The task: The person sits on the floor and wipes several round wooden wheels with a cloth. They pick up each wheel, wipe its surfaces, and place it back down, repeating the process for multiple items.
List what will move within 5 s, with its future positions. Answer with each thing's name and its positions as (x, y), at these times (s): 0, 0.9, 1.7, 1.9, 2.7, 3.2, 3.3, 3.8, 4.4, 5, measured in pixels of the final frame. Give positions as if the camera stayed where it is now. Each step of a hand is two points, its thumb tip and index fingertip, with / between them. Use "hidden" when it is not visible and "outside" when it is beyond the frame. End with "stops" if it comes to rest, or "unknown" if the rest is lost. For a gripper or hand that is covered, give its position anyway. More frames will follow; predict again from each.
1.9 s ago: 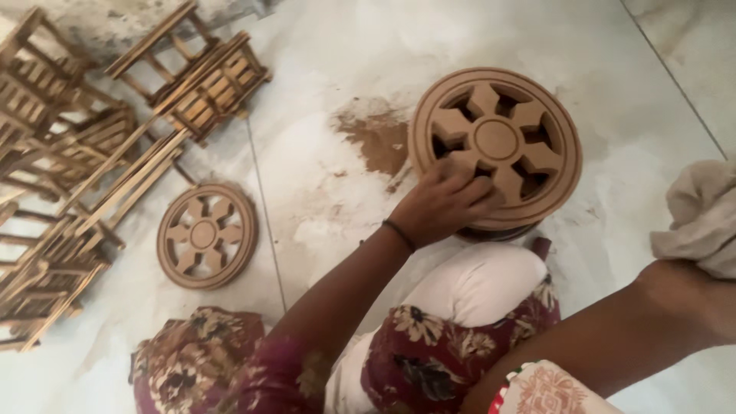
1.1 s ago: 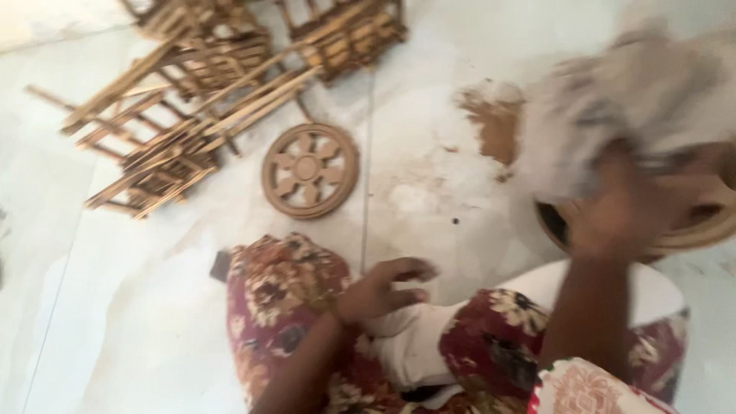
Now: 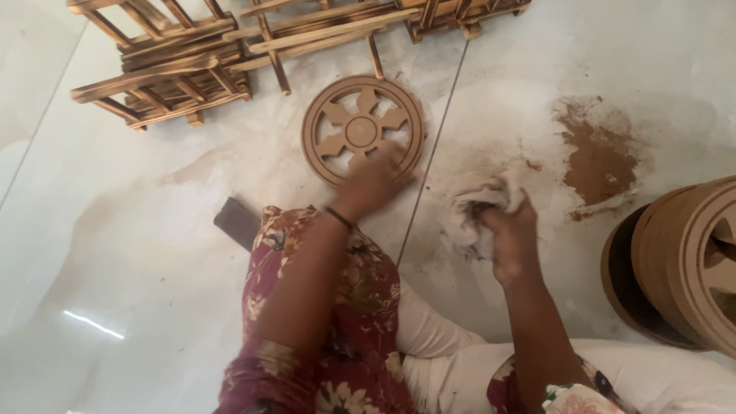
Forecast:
round wooden wheel with cut-out spokes: (361, 131) (360, 134) (385, 121) (392, 115) (455, 186) (504, 208) (501, 207) (498, 196) (490, 174) (476, 179)
crumpled off-white cloth: (483, 209) (500, 194) (552, 187) (640, 208) (573, 189) (585, 194) (575, 194) (578, 180) (462, 200) (447, 189)
left hand: (411, 181)/(397, 158) (338, 156)/(297, 146) (358, 130)/(359, 125) (351, 127)/(351, 129) (431, 166)/(425, 158) (481, 232)/(486, 209) (480, 231)/(487, 206) (472, 218)/(470, 203) (443, 177)/(441, 175) (426, 163)/(429, 167)
right hand: (486, 211)/(491, 183) (501, 194)/(517, 171) (549, 190)/(578, 164) (632, 218)/(673, 196) (563, 193)/(598, 173) (532, 195)/(587, 175) (525, 200)/(581, 179) (532, 186)/(589, 161) (454, 209)/(484, 179) (444, 217)/(453, 189)

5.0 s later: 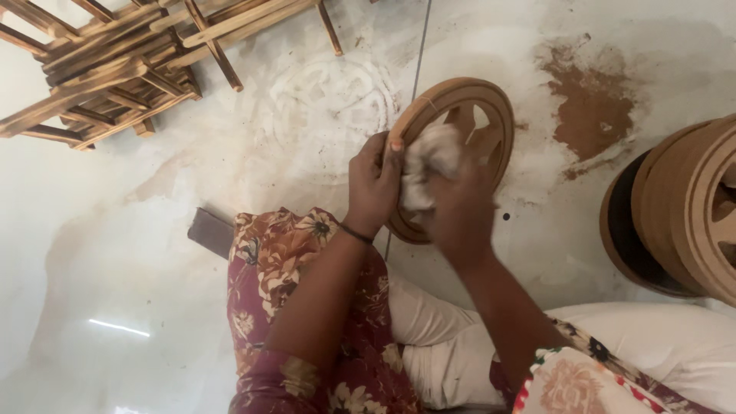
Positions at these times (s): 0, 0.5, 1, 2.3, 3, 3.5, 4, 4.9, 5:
round wooden wheel with cut-out spokes: (457, 149) (441, 149) (430, 144) (465, 164) (467, 170) (454, 181) (434, 168) (466, 173) (461, 176)
crumpled off-white cloth: (428, 163) (414, 182) (423, 180) (532, 129) (539, 133) (713, 195) (454, 186) (459, 188) (494, 178)
left hand: (400, 139)/(405, 141) (398, 138)/(389, 140) (390, 134)/(376, 144) (449, 158)/(426, 151) (452, 173)/(424, 161) (428, 182)/(440, 172) (410, 168)/(408, 162) (437, 163)/(433, 166) (437, 165)/(433, 170)
right hand: (428, 194)/(434, 164) (412, 206)/(413, 190) (415, 208)/(418, 190) (520, 133)/(549, 108) (530, 149)/(552, 125) outside (429, 209)/(452, 164) (464, 205)/(468, 180) (481, 190)/(492, 162)

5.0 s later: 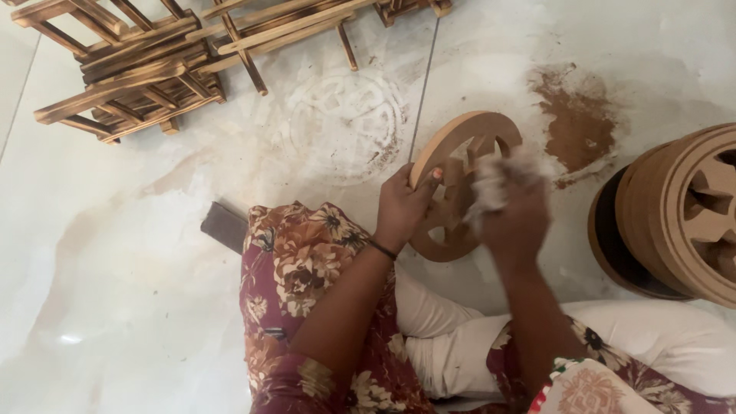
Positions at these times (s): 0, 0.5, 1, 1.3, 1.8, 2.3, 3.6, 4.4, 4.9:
round wooden wheel with cut-out spokes: (462, 184) (475, 182) (472, 185) (473, 184) (473, 190) (468, 191) (367, 127) (378, 139) outside
crumpled off-white cloth: (492, 186) (486, 179) (511, 170) (531, 167) (538, 169) (534, 156) (547, 196) outside outside
left hand: (441, 172)/(436, 179) (455, 181)/(446, 184) (455, 178)/(447, 174) (462, 176)/(448, 171) (448, 179)/(439, 178) (430, 197)/(431, 182) (319, 140)/(332, 144) (340, 153)/(341, 154) (606, 218)/(633, 201)
right hand: (480, 197)/(491, 172) (476, 189)/(485, 161) (492, 182)/(506, 151) (517, 172)/(534, 142) (519, 177)/(537, 146) (502, 159)/(526, 137) (521, 208)/(549, 176) outside outside

